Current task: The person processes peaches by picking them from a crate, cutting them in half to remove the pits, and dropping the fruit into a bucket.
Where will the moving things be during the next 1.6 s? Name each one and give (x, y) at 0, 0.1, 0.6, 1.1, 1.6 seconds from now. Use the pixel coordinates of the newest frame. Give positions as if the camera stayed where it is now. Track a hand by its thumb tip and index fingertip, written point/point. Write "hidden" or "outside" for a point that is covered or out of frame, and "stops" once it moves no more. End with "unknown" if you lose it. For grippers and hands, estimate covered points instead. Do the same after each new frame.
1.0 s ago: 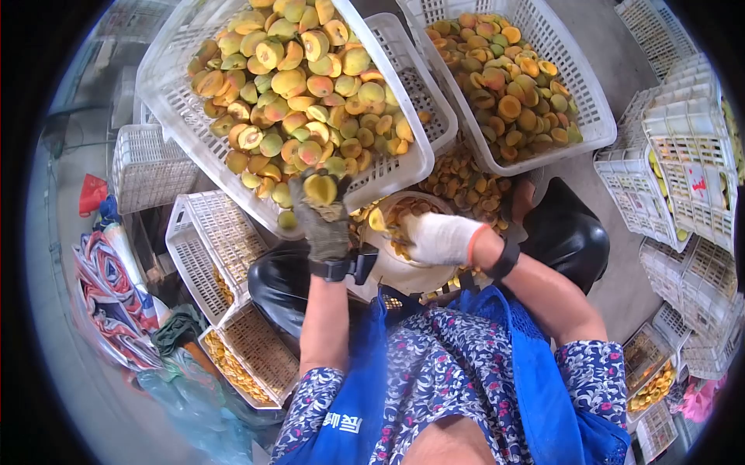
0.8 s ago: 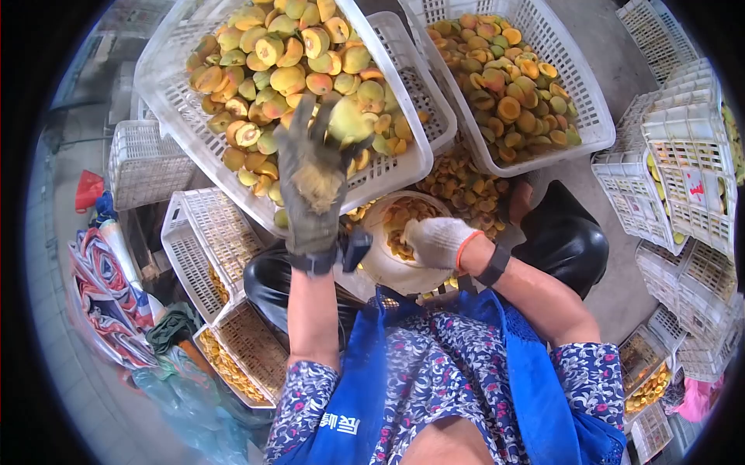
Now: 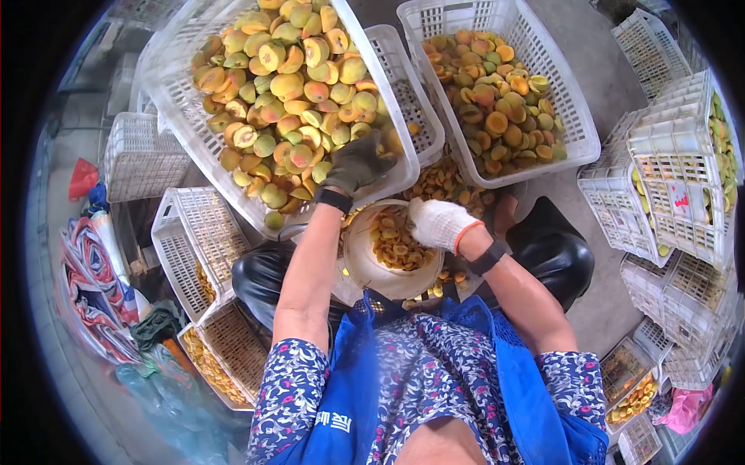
small metal pitting knife: (406, 210) (410, 204) (423, 201) (393, 170) (393, 181)
left hand: (391, 157)/(376, 144) (384, 161)/(376, 146) (402, 147)/(391, 128) (357, 163)/(373, 135) (365, 160)/(383, 146)
right hand: (417, 227)/(420, 219) (422, 215)/(425, 205) (433, 207)/(437, 204) (410, 196)/(407, 190) (404, 206)/(404, 200)

